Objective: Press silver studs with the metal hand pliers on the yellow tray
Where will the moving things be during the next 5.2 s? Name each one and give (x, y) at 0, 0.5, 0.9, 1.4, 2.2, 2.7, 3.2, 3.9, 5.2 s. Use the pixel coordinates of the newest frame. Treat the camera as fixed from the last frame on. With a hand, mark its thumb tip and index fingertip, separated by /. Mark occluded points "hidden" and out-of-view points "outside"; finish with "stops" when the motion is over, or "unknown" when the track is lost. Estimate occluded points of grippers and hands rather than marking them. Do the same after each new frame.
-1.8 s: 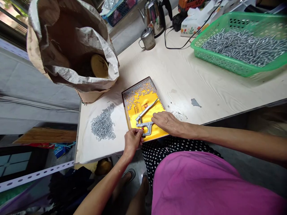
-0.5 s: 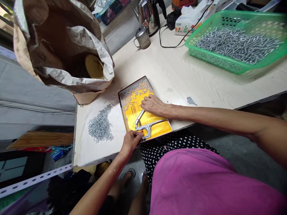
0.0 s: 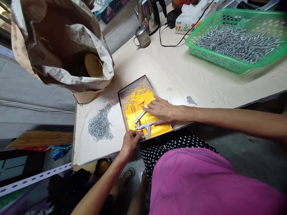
metal hand pliers: (144, 122) (145, 122) (147, 122) (143, 121) (139, 112) (138, 111) (143, 119) (143, 120) (144, 122)
left hand: (142, 132)/(140, 139) (152, 127)/(148, 113) (151, 124)/(149, 118) (144, 122)/(140, 112) (110, 125)/(112, 125) (118, 123)/(119, 123) (143, 127)/(140, 131) (145, 130)/(142, 135) (143, 129)/(141, 134)
right hand: (153, 124)/(143, 111) (153, 124)/(146, 110) (153, 118)/(153, 119) (153, 119)/(152, 121) (149, 113)/(149, 115) (151, 111)/(150, 114) (151, 117)/(152, 119) (152, 118)/(153, 121) (152, 122)/(144, 113)

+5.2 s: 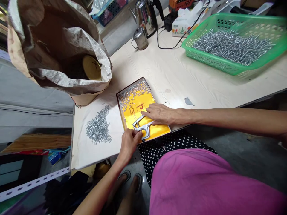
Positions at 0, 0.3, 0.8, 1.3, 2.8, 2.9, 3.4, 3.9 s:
left hand: (142, 131)/(140, 135) (150, 127)/(146, 114) (148, 126)/(148, 121) (134, 125)/(137, 124) (138, 131)/(134, 135) (135, 128)/(131, 132) (141, 132)/(138, 135) (143, 134)/(139, 138)
right hand: (151, 123)/(143, 114) (153, 126)/(148, 114) (151, 124)/(151, 120) (145, 109)/(144, 109) (150, 121)/(150, 125) (150, 121)/(149, 125) (151, 125)/(148, 127) (151, 125)/(148, 127)

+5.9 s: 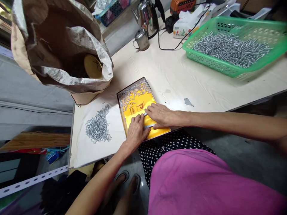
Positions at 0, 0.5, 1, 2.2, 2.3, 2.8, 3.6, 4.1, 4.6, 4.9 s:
metal hand pliers: (144, 122) (146, 122) (144, 123) (139, 122) (139, 122) (141, 117) (142, 119) (142, 122) (145, 122) (147, 122)
left hand: (149, 128)/(146, 115) (149, 125)/(147, 119) (148, 127)/(148, 122) (107, 125)/(110, 127) (107, 125)/(110, 127) (139, 129)/(137, 131) (144, 129)/(138, 135) (145, 131)/(139, 138) (151, 126)/(146, 113) (150, 124)/(148, 121)
right hand: (152, 126)/(148, 115) (150, 123)/(150, 118) (150, 125)/(149, 117) (145, 108)/(145, 108) (145, 107)/(145, 109) (142, 101)/(145, 103) (143, 108)/(144, 106) (151, 122)/(141, 110) (152, 125)/(145, 113) (152, 121)/(152, 122)

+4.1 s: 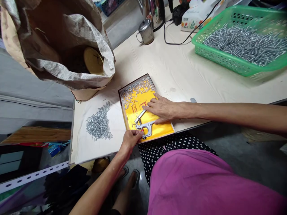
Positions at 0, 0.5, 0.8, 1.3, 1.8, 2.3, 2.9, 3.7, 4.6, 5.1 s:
left hand: (148, 131)/(141, 138) (153, 126)/(149, 113) (152, 124)/(150, 120) (153, 128)/(155, 128) (107, 123)/(108, 124) (114, 122)/(115, 122) (136, 133)/(137, 133) (139, 130)/(137, 132) (145, 129)/(142, 135) (144, 130)/(143, 135)
right hand: (154, 122)/(143, 109) (155, 125)/(148, 112) (155, 120)/(155, 122) (150, 109)/(151, 109) (150, 107)/(149, 108) (150, 107)/(149, 107) (148, 106)/(147, 107) (153, 115)/(154, 117) (156, 119)/(154, 121) (155, 118)/(155, 121)

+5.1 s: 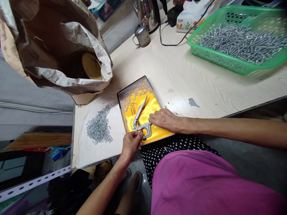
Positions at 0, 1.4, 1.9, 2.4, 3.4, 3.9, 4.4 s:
metal hand pliers: (143, 121) (144, 123) (149, 123) (143, 127) (139, 126) stops
left hand: (144, 132)/(143, 137) (148, 129)/(142, 121) (152, 125)/(152, 123) (149, 132)/(153, 131) (110, 126)/(110, 131) (115, 132)/(115, 133) (109, 134)/(109, 137)
right hand: (155, 120)/(154, 123) (152, 124)/(148, 113) (154, 120)/(153, 122) (151, 115)/(152, 116) (128, 112)/(129, 111) (114, 130)/(114, 132) (110, 132)/(110, 134)

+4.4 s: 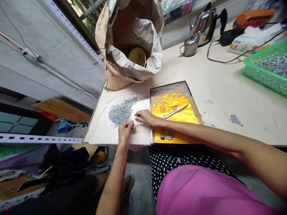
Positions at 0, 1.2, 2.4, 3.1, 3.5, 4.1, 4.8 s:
metal hand pliers: (168, 122) (178, 104) (177, 104) (176, 111) (174, 120) stops
left hand: (136, 120)/(133, 123) (154, 131)/(151, 133) (153, 133)/(152, 135) (165, 120)/(161, 123) (170, 127)/(164, 131) (171, 130)/(167, 134) (172, 132)/(167, 135)
right hand: (136, 119)/(135, 121) (176, 119)/(172, 122) unknown

